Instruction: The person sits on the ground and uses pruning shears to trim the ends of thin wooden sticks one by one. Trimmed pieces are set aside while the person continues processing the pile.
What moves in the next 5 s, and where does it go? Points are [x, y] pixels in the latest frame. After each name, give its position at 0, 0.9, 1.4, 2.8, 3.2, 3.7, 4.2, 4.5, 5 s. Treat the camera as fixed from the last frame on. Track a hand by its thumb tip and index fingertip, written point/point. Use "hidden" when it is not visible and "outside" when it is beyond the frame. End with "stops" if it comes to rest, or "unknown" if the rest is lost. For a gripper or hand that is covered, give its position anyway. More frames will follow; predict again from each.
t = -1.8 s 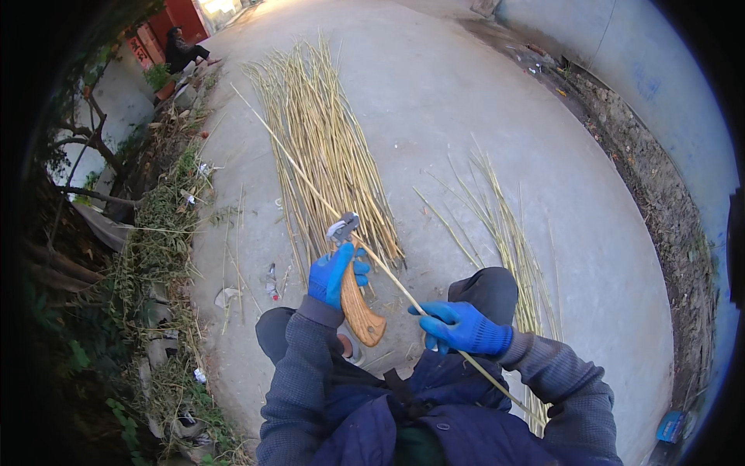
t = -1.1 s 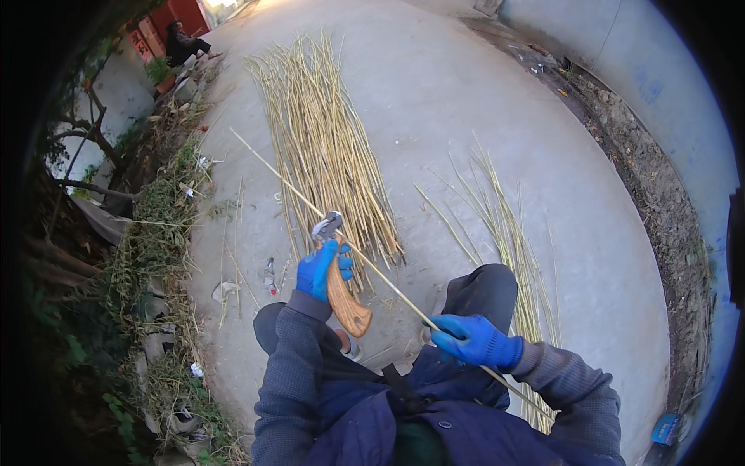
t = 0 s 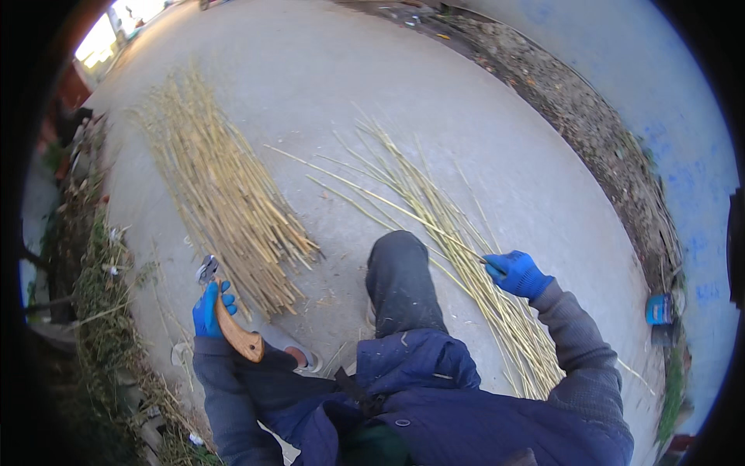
wooden-handled cutting tool: [225, 317] [261, 318] [295, 319] [203, 326] [205, 321] [215, 321] [220, 317] [226, 317] [195, 326]
thin pale stick: [436, 231] [523, 283] hidden hidden hidden hidden hidden hidden hidden
thin stick with dark end: hidden hidden hidden hidden hidden [297, 219] [287, 205] [292, 201] [313, 209]
left hand: [212, 284]/[220, 281] [265, 281]/[273, 287] [309, 314]/[311, 307] [199, 316]/[208, 315] [203, 313]/[217, 315] [214, 311]/[221, 311] [217, 301]/[223, 297] [222, 298]/[228, 295] [192, 321]/[199, 315]
right hand: [489, 269]/[486, 261] [548, 328]/[551, 320] [323, 287]/[305, 257] [304, 268]/[301, 253] [293, 255]/[296, 240] [293, 231]/[297, 229] [307, 248]/[310, 249] [314, 240]/[317, 244] [273, 258]/[271, 250]

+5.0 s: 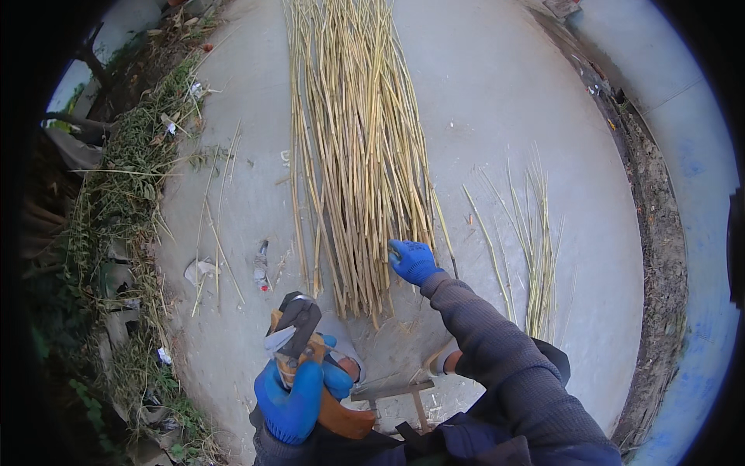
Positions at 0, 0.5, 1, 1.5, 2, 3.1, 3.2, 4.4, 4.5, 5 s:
wooden-handled cutting tool: [310, 367] [303, 353] [328, 364] [341, 333] [396, 404] outside outside [458, 454] [459, 449] [471, 407]
long crooked yellowish stick: hidden [386, 189] [433, 211] [576, 238] [656, 300] [628, 330] [630, 334] [560, 303] [568, 277] [544, 282]
left hand: [311, 363]/[317, 347] [318, 349]/[322, 332] [330, 349]/[337, 339] [340, 302]/[346, 292] [420, 385]/[417, 374] outside/[451, 465] outside [490, 440]/[486, 426] [491, 433]/[484, 419] [509, 378]/[498, 365]
right hand: [391, 256]/[392, 244] [378, 228]/[386, 223] [461, 275]/[437, 272] [597, 380]/[566, 391] [604, 399]/[584, 393] [596, 369]/[582, 355] [601, 367]/[587, 353] [493, 440]/[487, 420] [497, 433]/[497, 418] [510, 433]/[503, 426]

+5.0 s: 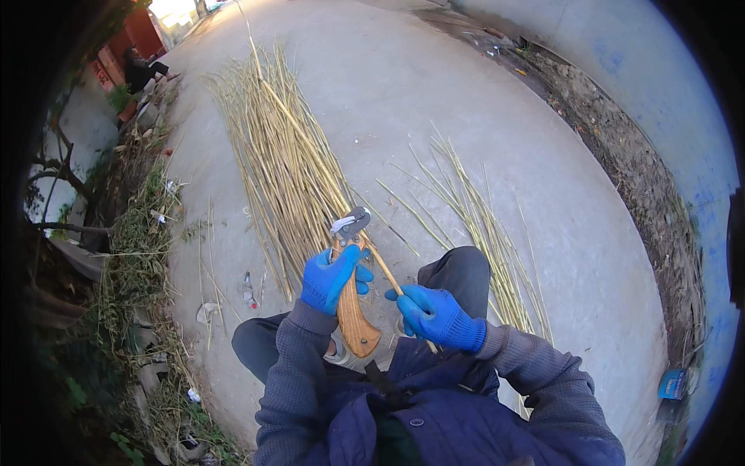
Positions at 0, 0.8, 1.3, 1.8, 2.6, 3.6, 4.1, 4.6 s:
wooden-handled cutting tool: [348, 285] [381, 286] [275, 241] [373, 284] [346, 281] [220, 265] [211, 278] [286, 272]
long crooked yellowish stick: [326, 175] [366, 197] [374, 286] [399, 259] [388, 277] [404, 298] [510, 262] [550, 315]
left hand: [353, 247]/[359, 250] [389, 254]/[392, 257] [268, 208]/[274, 208] [377, 251]/[379, 252] [344, 248]/[348, 246] [206, 245]/[209, 244] [200, 255]/[205, 249] [290, 238]/[296, 242]
right hand: [404, 309]/[400, 307] [427, 303]/[423, 303] [463, 367]/[466, 363] [418, 287]/[409, 286] [426, 317]/[416, 307] [520, 350]/[517, 345] [564, 318]/[562, 315] [570, 379]/[571, 375]

